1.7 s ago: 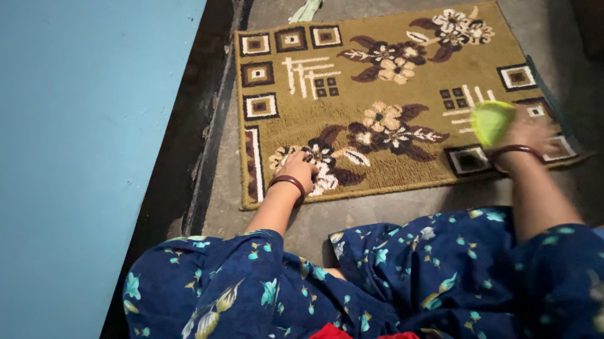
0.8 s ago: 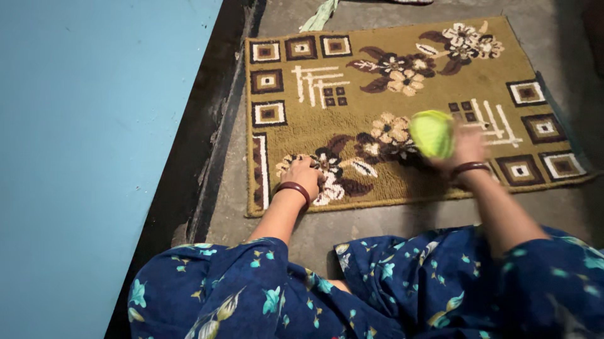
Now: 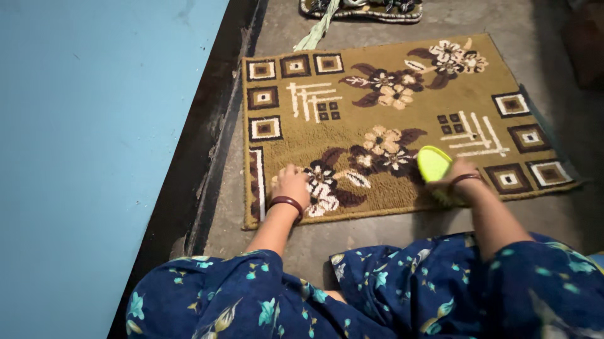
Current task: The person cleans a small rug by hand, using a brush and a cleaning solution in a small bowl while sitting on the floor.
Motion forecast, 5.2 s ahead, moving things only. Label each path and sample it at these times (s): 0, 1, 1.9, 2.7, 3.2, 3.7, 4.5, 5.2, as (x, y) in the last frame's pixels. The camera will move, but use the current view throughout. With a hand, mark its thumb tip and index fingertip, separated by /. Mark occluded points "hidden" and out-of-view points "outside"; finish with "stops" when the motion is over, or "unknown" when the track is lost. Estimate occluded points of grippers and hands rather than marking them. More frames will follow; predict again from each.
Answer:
olive floral rug: (392, 128) (392, 128) (392, 128) (390, 133) (400, 131) (353, 141) (357, 151) (347, 130)
lime green scrub brush: (438, 171) (432, 171) (394, 160) (461, 178) (375, 193) (447, 173) (439, 170) (363, 211)
left hand: (303, 188)/(308, 181) (266, 187)/(256, 176) (296, 200)/(286, 172) (266, 179)/(252, 165) (355, 51)/(360, 50) (226, 76)/(226, 72) (279, 161)/(271, 146) (304, 67)/(308, 50)
right hand: (429, 189)/(462, 161) (423, 189)/(457, 162) (397, 184)/(407, 143) (446, 190)/(476, 179) (374, 199)/(375, 191) (429, 179)/(466, 168) (427, 185)/(446, 169) (362, 227)/(366, 211)

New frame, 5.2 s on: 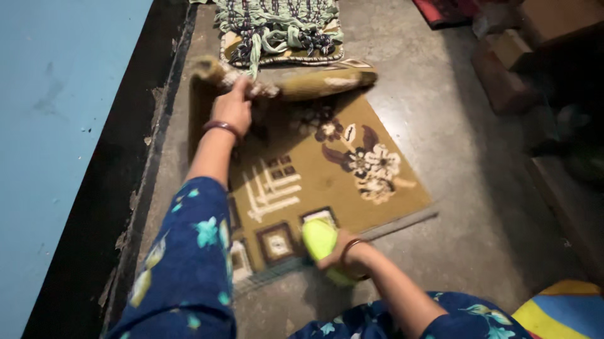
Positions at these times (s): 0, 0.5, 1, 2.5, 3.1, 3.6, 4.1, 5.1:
olive floral rug: (302, 160) (310, 145) (288, 165) (282, 175) (304, 146) (306, 145) (302, 150) (321, 159)
lime green scrub brush: (324, 247) (386, 195) (327, 224) (409, 157) (502, 66) (351, 191) (350, 207) (356, 214)
left hand: (245, 101)/(246, 83) (305, 219)/(307, 210) (226, 205)/(231, 199) (271, 237)/(258, 194) (252, 220)/(256, 197) (260, 216)/(263, 195) (263, 234)/(261, 195) (255, 226)/(264, 200)
right hand: (321, 268)/(329, 245) (380, 213)/(410, 184) (332, 248)/(336, 211) (408, 164)/(400, 156) (463, 82)/(523, 67) (348, 210)/(367, 178) (349, 228)/(364, 199) (355, 237)/(374, 204)

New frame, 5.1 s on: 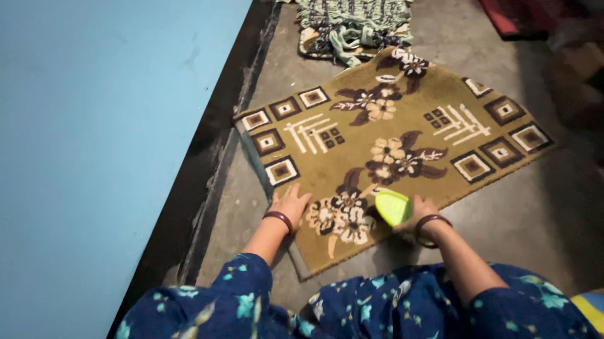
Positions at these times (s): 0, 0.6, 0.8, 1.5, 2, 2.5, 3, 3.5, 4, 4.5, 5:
lime green scrub brush: (396, 210) (333, 240) (325, 258) (349, 233) (461, 207) (339, 228) (380, 192) (455, 198) (328, 219) (387, 187) (466, 207)
left hand: (301, 216)/(310, 191) (283, 251)/(294, 244) (294, 247)/(291, 233) (291, 244)/(296, 239) (292, 241)/(289, 230) (295, 236)/(292, 229) (287, 230)/(288, 226) (279, 244)/(284, 236) (283, 237)/(287, 229) (284, 233)/(290, 224) (282, 238)/(285, 227)
right hand: (396, 232)/(414, 202) (348, 254)/(327, 217) (344, 268)/(309, 240) (367, 238)/(345, 215) (463, 212)/(451, 187) (352, 241)/(336, 221) (381, 210)/(387, 184) (435, 212)/(455, 193) (336, 240)/(325, 220) (379, 206)/(403, 189) (471, 203)/(494, 224)

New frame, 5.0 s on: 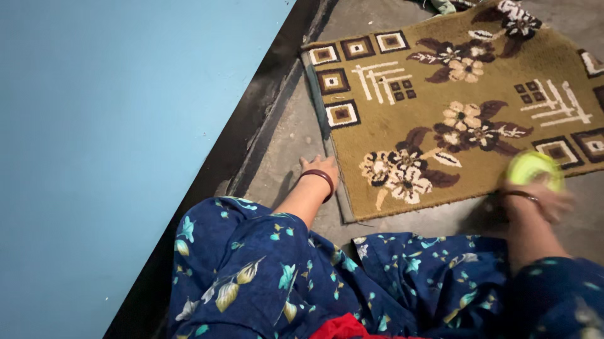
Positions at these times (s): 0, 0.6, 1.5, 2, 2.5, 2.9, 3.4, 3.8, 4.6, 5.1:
lime green scrub brush: (534, 173) (425, 152) (497, 153) (360, 139) (377, 149) (392, 156) (486, 148) (472, 156) (475, 149) (403, 151)
left hand: (331, 178)/(335, 169) (332, 169)/(334, 162) (336, 180)/(338, 157) (338, 178)/(337, 156) (337, 178)/(335, 158) (333, 181)/(335, 160) (337, 175)/(340, 168) (335, 184)/(345, 174) (327, 183)/(345, 174) (341, 186)/(350, 169)
right hand: (543, 169)/(564, 195) (415, 176)/(430, 158) (465, 166)/(482, 157) (362, 159)/(364, 138) unknown

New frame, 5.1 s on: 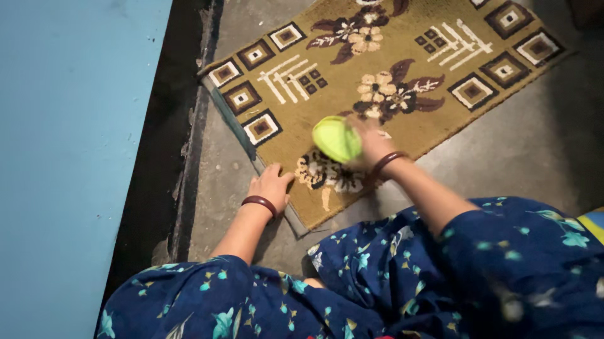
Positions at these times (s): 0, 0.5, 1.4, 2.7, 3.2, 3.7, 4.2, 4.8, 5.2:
lime green scrub brush: (338, 139) (510, 96) (431, 86) (472, 94) (391, 114) (397, 128) (386, 129) stops
left hand: (287, 193)/(291, 174) (283, 193)/(292, 177) (286, 198)/(296, 183) (284, 193)/(298, 179) (290, 187)/(298, 179) (294, 188)/(300, 183) (305, 193)/(310, 179) (305, 193)/(308, 174) (308, 187)/(312, 177)
right hand: (351, 163)/(356, 122) (501, 98)/(543, 106) (419, 114)/(464, 85) (452, 105)/(497, 91) (397, 139)/(413, 102) (402, 150)/(417, 113) (347, 196)/(339, 187) (355, 184)/(353, 178) (383, 155)/(382, 144)

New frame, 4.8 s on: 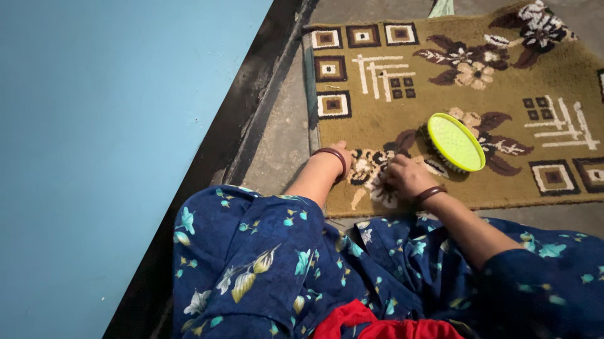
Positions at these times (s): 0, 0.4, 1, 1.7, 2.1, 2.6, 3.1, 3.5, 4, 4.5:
lime green scrub brush: (456, 142) (456, 142) (456, 142) (456, 142) (455, 135) (452, 144) (343, 148) (517, 147) (355, 160) (448, 127)
left hand: (339, 170)/(347, 155) (348, 165)/(354, 158) (466, 168)/(484, 150) (474, 166)/(484, 155) (375, 147)/(382, 135) (305, 156)/(315, 143) (317, 167)/(321, 152) (313, 164)/(316, 154) (313, 159)/(318, 146) (314, 155)/(318, 149)
right hand: (389, 180)/(390, 175) (428, 165)/(431, 154) (503, 168)/(506, 159) (530, 143)/(554, 132) (430, 164)/(440, 127) (441, 170)/(451, 132) (343, 173)/(345, 139) (485, 169)/(508, 146) (371, 177)/(362, 157) (434, 152)/(456, 131)

